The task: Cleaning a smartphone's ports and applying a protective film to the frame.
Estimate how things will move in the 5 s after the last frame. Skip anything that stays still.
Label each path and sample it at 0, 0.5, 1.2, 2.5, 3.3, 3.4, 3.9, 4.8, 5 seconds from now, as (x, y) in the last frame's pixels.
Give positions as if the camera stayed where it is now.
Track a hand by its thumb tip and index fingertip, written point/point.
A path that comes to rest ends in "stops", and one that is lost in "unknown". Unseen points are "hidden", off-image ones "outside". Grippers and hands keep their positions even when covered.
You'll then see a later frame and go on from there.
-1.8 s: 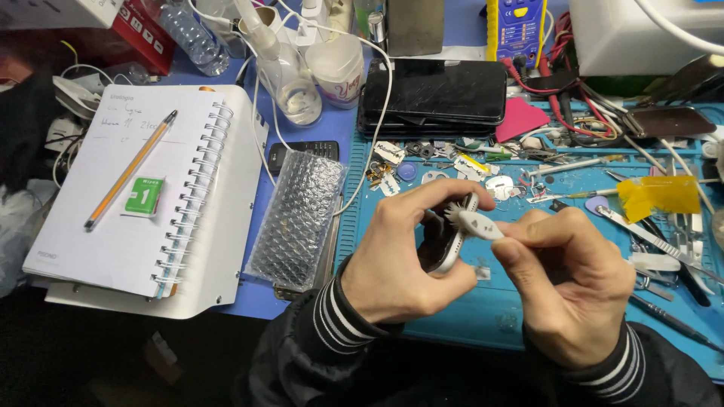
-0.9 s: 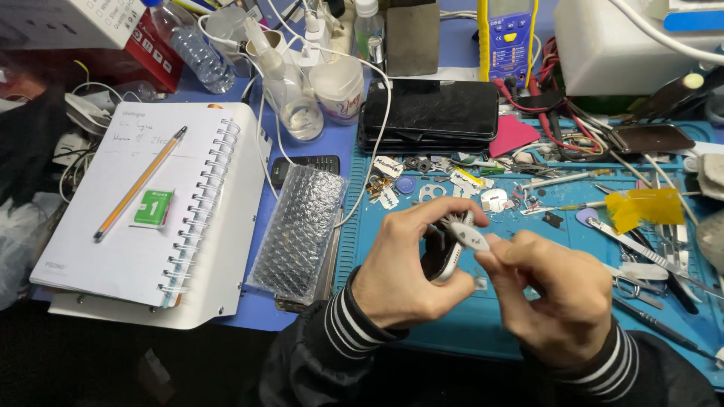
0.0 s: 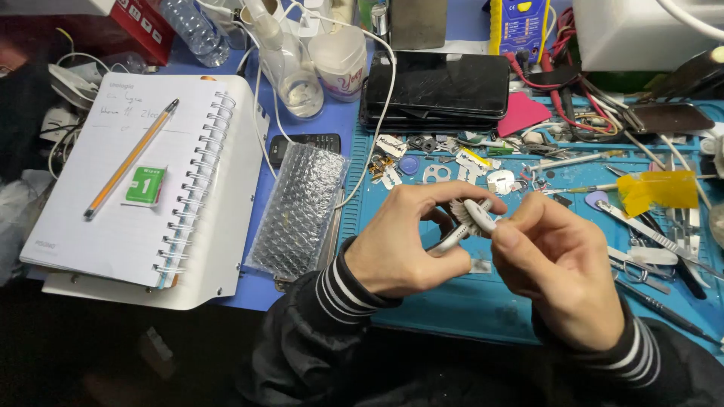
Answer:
white smartphone: (448, 232) (450, 229) (462, 236) stops
white cleaning toothbrush: (493, 228) (510, 217) (500, 232) (495, 232) (535, 217) (551, 215) (497, 239) (540, 233) (525, 239)
left hand: (460, 255)/(495, 210) (465, 254)/(493, 208) (478, 258)/(498, 214) stops
right hand: (500, 238)/(505, 243) (512, 231)/(522, 235) (506, 239)/(514, 247) (501, 243)/(505, 249) (531, 222)/(552, 228) (547, 226)/(565, 232) (506, 243)/(518, 253) (548, 248)/(550, 253) (532, 254)/(536, 256)

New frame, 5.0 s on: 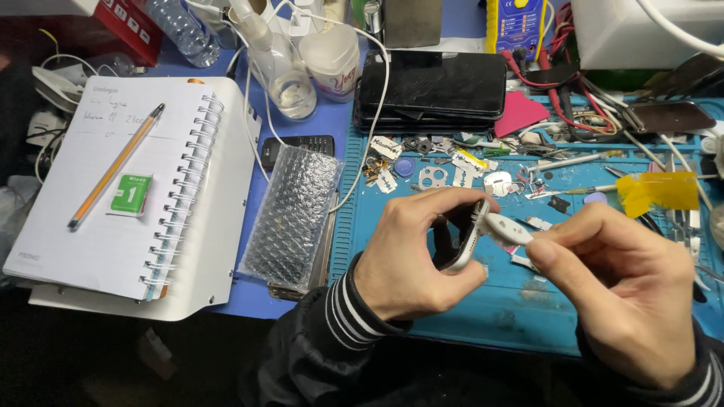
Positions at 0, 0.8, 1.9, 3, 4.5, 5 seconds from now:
white smartphone: (459, 235) (459, 242) (456, 239) (451, 254) (453, 268) (447, 273)
white cleaning toothbrush: (528, 240) (533, 236) (502, 240) (584, 232) (546, 235) (516, 264)
left hand: (474, 263)/(491, 205) (476, 267)/(486, 204) (472, 263)/(486, 207) (461, 281)/(484, 217) (470, 297)/(482, 229) (465, 298)/(482, 231)
right hand: (536, 256)/(540, 258) (534, 244)/(543, 252) (506, 256)/(515, 257) (546, 241)/(563, 244) (535, 244)/(536, 247) (521, 256)/(521, 260)

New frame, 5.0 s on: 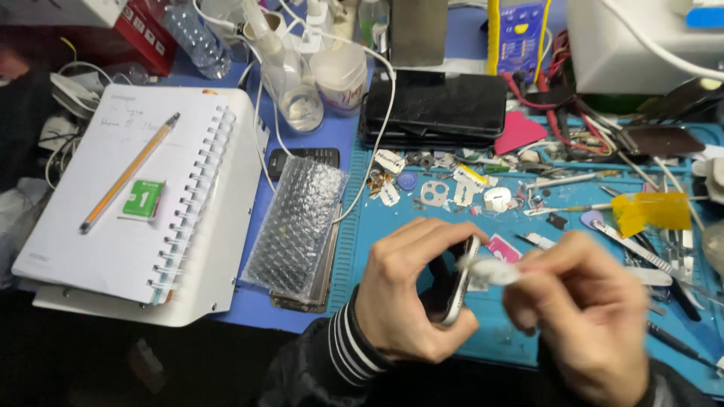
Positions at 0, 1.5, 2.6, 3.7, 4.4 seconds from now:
white smartphone: (449, 282) (459, 275) (463, 252) (470, 255) (472, 256)
white cleaning toothbrush: (515, 276) (483, 309) (520, 264) stops
left hand: (466, 307)/(483, 241) (469, 309)/(482, 243) (470, 267)/(486, 218) (475, 274)/(491, 213) (480, 275)/(492, 214)
right hand: (520, 269)/(520, 273) (515, 294)/(515, 296) (506, 273)/(530, 253) (522, 268)/(528, 266) (526, 264)/(528, 260)

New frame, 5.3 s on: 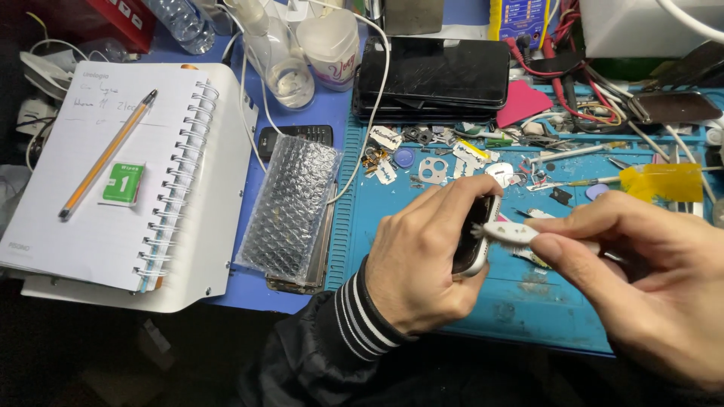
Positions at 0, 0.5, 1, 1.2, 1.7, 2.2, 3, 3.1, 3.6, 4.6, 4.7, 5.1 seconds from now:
white smartphone: (476, 235) (474, 234) (472, 233) (470, 227) (465, 233) (462, 232) (465, 238) (464, 233) (466, 235) (471, 241) (469, 240) (464, 236)
white cleaning toothbrush: (535, 239) (559, 222) (525, 234) (521, 237) (522, 239) (518, 237) (516, 240) (517, 231) (515, 240) (521, 244) (541, 226) (522, 238)
left hand: (477, 256)/(494, 190) (473, 258)/(491, 186) (476, 257)/(487, 186) (473, 253)/(485, 182) (470, 251)/(481, 182) (467, 253)/(478, 184) (475, 263)/(484, 188) (474, 261)/(485, 186) (473, 262)/(484, 185) (476, 265)/(489, 190) (477, 265)/(488, 189) (473, 262)/(482, 187)
right hand: (545, 247)/(539, 239) (565, 231)/(571, 223) (537, 244)/(540, 244) (527, 243)/(541, 244) (524, 237)/(535, 248) (524, 249)/(536, 245) (522, 245)/(527, 251) (520, 242)/(528, 241) (522, 244)/(527, 254) (532, 254)/(532, 257) (548, 238)/(560, 239) (530, 245)/(538, 245)

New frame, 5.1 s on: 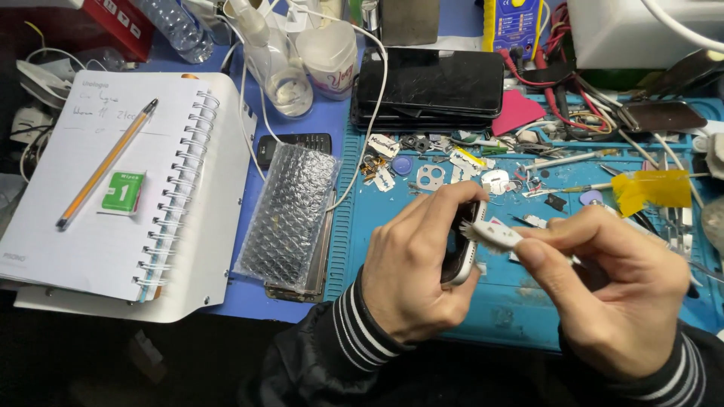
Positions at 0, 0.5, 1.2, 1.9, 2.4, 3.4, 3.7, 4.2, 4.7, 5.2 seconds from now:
white cleaning toothbrush: (519, 243) (511, 238) (543, 236) (526, 236) (556, 224) (512, 240) (507, 240) (506, 238) (494, 242) (493, 257)
right hand: (527, 250)/(535, 250) (523, 246)/(531, 245) (559, 242)/(572, 238) (535, 246)/(537, 244) (563, 230)/(574, 229) (513, 251)/(524, 252) (510, 251)/(522, 254) (512, 249)/(518, 247) (516, 257)/(536, 257) (509, 272)/(530, 270)

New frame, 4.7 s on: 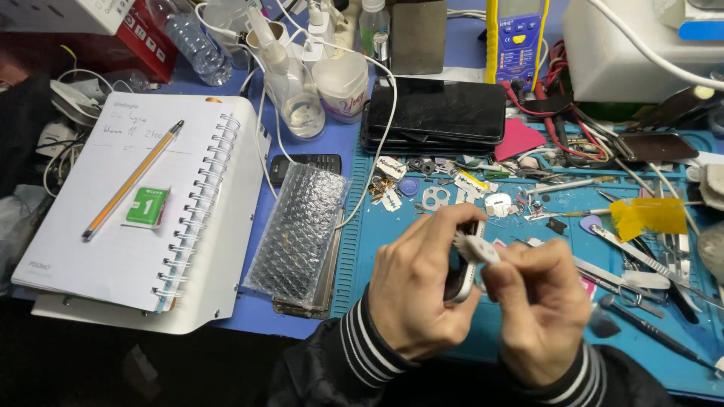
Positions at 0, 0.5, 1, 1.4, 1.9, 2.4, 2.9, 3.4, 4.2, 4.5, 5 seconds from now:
white smartphone: (463, 262) (465, 269) (466, 270) (458, 274) (455, 272) (453, 267) (453, 269) (444, 269) (437, 259) (436, 268) (452, 250)
white cleaning toothbrush: (493, 259) (493, 274) (494, 276) (520, 271) (523, 267) (512, 270) (513, 273) (507, 281) (557, 276) (559, 275) (509, 256)
left hand: (473, 285)/(480, 218) (467, 293)/(477, 218) (468, 295)/(476, 220) (463, 298)/(477, 223) (462, 298)/(473, 223) (459, 294)/(471, 222) (458, 298)/(471, 221) (451, 295)/(464, 223) (457, 288)/(421, 258) (449, 286)/(442, 245) (461, 268)/(469, 212)
right hand: (515, 274)/(533, 274) (508, 288)/(528, 287) (504, 284)/(527, 288) (507, 282)/(527, 278) (513, 284)/(529, 280) (506, 287)/(521, 281) (507, 290)/(522, 282) (506, 293)/(521, 286) (558, 286)/(572, 283) (559, 284)/(575, 281) (502, 265)/(523, 266)

